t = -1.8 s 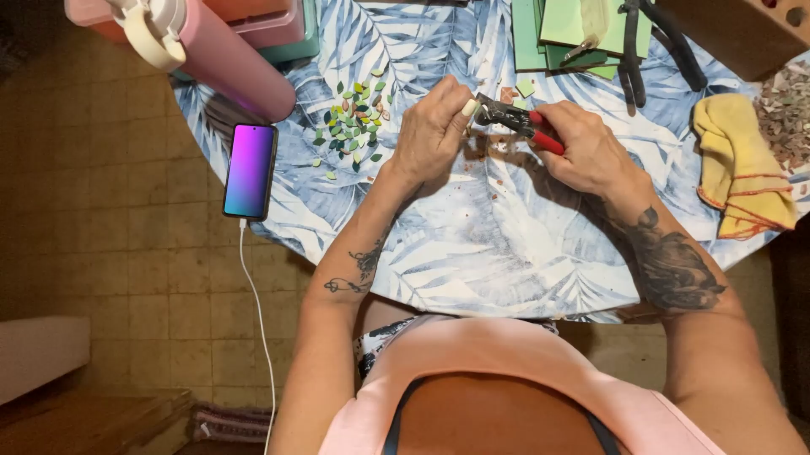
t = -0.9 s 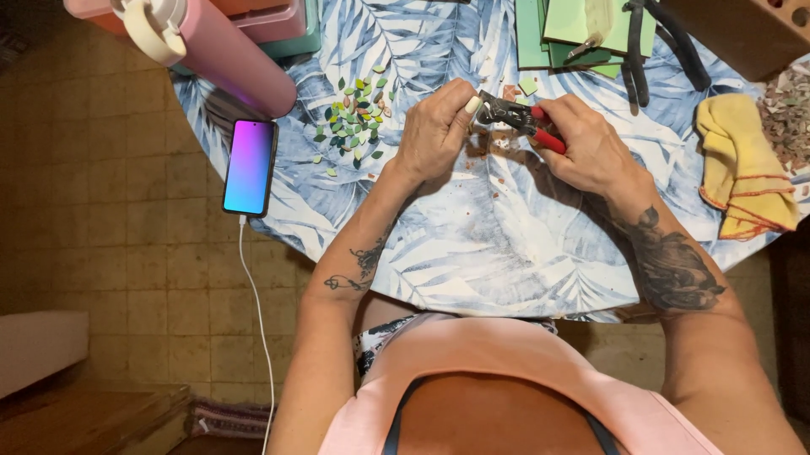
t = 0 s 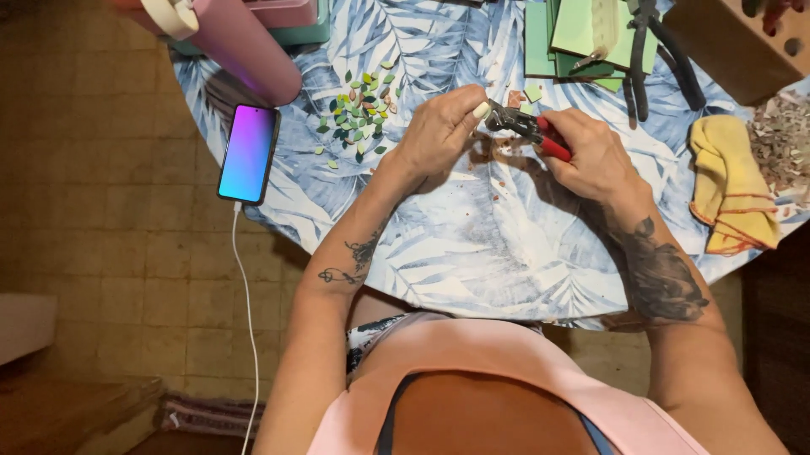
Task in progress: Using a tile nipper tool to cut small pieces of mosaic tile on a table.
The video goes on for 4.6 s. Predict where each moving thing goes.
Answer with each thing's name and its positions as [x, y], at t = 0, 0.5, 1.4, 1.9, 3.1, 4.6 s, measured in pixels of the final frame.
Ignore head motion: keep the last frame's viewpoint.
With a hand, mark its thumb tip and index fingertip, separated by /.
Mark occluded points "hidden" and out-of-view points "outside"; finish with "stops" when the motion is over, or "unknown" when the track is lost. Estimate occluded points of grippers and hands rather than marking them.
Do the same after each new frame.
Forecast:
right hand: [549, 152]/[541, 121] [550, 157]/[543, 133] [557, 154]/[550, 137] [550, 154]/[542, 127] [560, 157]/[557, 151] [539, 158]/[536, 125]

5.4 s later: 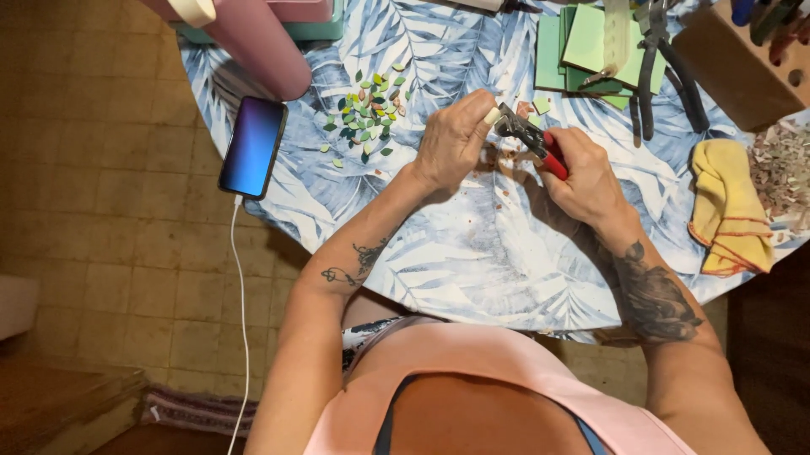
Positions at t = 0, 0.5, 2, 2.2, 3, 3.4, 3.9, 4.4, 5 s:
red-handled tile nippers: [534, 138] [534, 138] [532, 138] [532, 139] [602, 120] [579, 133] [567, 139] [564, 139] [537, 145]
small leaf-shaped green tile piece: [499, 118] [500, 117] [501, 120] [501, 118] [521, 142] [527, 156] [525, 157] [525, 154] [497, 122]
left hand: [493, 111]/[487, 129] [493, 112]/[490, 128] [497, 112]/[489, 130] [496, 110]/[490, 131] [519, 135]/[510, 155] [530, 148]/[515, 171] [529, 145]/[518, 172] [523, 146]/[521, 167] [493, 114]/[480, 130]
right hand: [544, 168]/[545, 140] [550, 170]/[548, 146] [545, 173]/[549, 134] [543, 172]/[547, 134] [539, 154]/[555, 125] [532, 163]/[544, 141] [523, 168]/[537, 142] [526, 161]/[539, 141] [548, 174]/[543, 142]

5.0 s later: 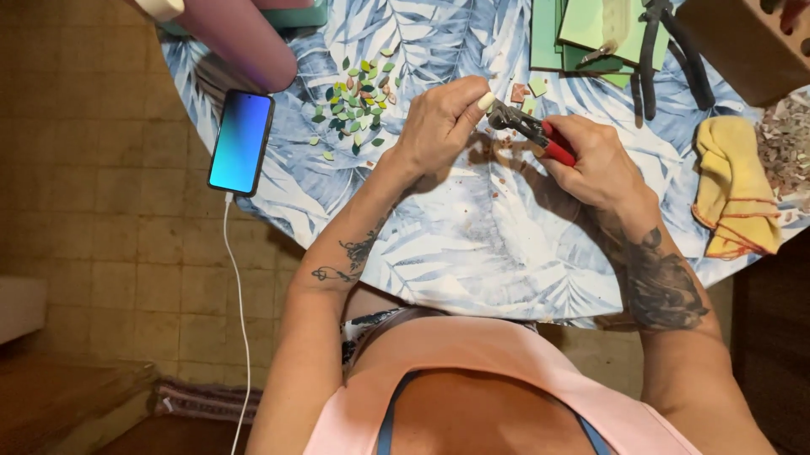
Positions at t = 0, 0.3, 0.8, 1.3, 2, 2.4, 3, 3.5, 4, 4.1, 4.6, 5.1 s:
left hand: [485, 99]/[474, 116] [487, 101]/[479, 114] [485, 100]/[475, 118] [488, 103]/[480, 116] [490, 103]/[481, 116] [490, 102]/[481, 118] [490, 103]/[488, 122] stops

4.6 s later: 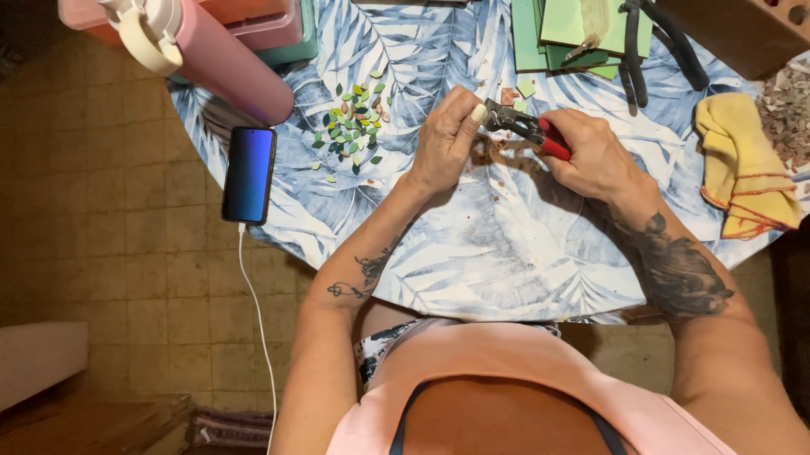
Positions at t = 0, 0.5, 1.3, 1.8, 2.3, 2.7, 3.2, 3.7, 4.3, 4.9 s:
red-handled tile nippers: [530, 128] [530, 126] [539, 140] [556, 126] [586, 90] [577, 86] [579, 85] [578, 85] [578, 86] [574, 95]
small leaf-shaped green tile piece: [486, 116] [483, 114] [485, 110] [489, 113] [493, 116] [496, 118] [505, 125] [503, 126] [508, 130] [421, 145]
left hand: [478, 109]/[480, 126] [475, 107]/[478, 125] [471, 104]/[480, 123] [459, 93]/[463, 94] [476, 132]/[479, 126] [490, 121]/[488, 112] [508, 130]/[497, 118] [508, 132]/[511, 119] [512, 136]/[515, 120] [418, 148]/[425, 141]
right hand: [547, 158]/[539, 124] [545, 153]/[538, 125] [514, 167]/[505, 160] [537, 155]/[521, 143] [557, 119]/[548, 101] [553, 117]/[541, 103] [549, 121]/[540, 102] [550, 119]/[541, 98] [549, 121]/[540, 101] [543, 121]/[539, 105]

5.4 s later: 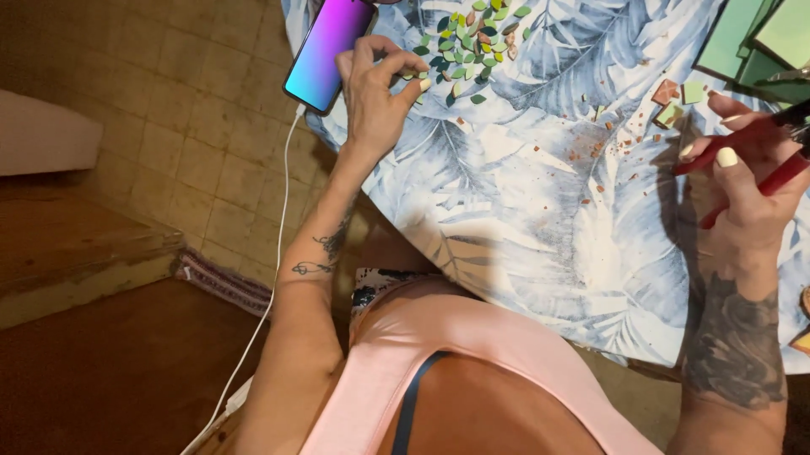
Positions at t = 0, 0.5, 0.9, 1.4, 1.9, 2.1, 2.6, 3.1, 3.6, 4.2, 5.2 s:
red-handled tile nippers: [772, 149] [773, 148] [774, 160] outside outside outside outside outside [717, 134] [713, 140] [705, 142]
square green tile with terracotta back: [666, 92] [666, 92] [666, 92] [666, 92] [661, 81] [660, 76] [654, 63] [647, 56] [662, 104] [652, 106] [654, 107]
left hand: [422, 81]/[426, 67] [411, 93]/[403, 74] [407, 102]/[422, 82] [602, 144]/[620, 137] [674, 115]/[684, 101] [701, 112]/[705, 101] [660, 86]/[689, 53] [642, 65]/[660, 43] [669, 112]/[701, 90] [658, 111]/[686, 91] [669, 118]/[687, 96]
right hand: [721, 153]/[731, 129] [720, 151]/[734, 129] [721, 158]/[735, 137] outside outside outside [806, 124]/[809, 105] outside [717, 182]/[743, 145] [720, 180]/[738, 141] [716, 183]/[721, 156]

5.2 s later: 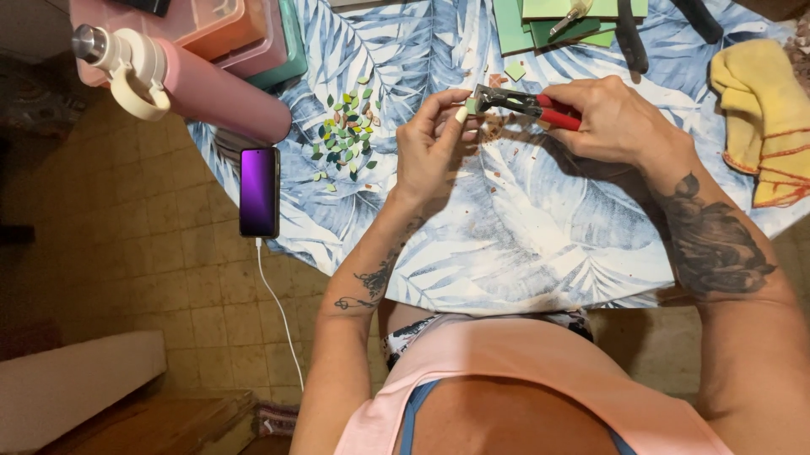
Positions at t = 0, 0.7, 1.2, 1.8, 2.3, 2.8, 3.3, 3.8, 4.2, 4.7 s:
red-handled tile nippers: [528, 105] [523, 110] [517, 107] [508, 110] [502, 118] [497, 118] [502, 118] stops
square green tile with terracotta back: [471, 106] [471, 121] [459, 117] [438, 113] [429, 112] [429, 113] [431, 114] [436, 118] [439, 119] [435, 124]
left hand: [464, 113]/[466, 93] [464, 120]/[464, 120] [450, 119]/[451, 115] [432, 102]/[437, 118] [423, 103]/[428, 120] [420, 107]/[431, 118] [421, 109]/[432, 120] [429, 114]/[438, 126] stops
right hand: [557, 127]/[548, 107] [555, 127]/[554, 100] [554, 125]/[562, 106] [530, 130]/[522, 107] [517, 144]/[512, 106] [504, 143]/[503, 112] [522, 143]/[513, 124] [517, 144]/[511, 116] [524, 146]/[518, 121] [527, 149]/[511, 119]

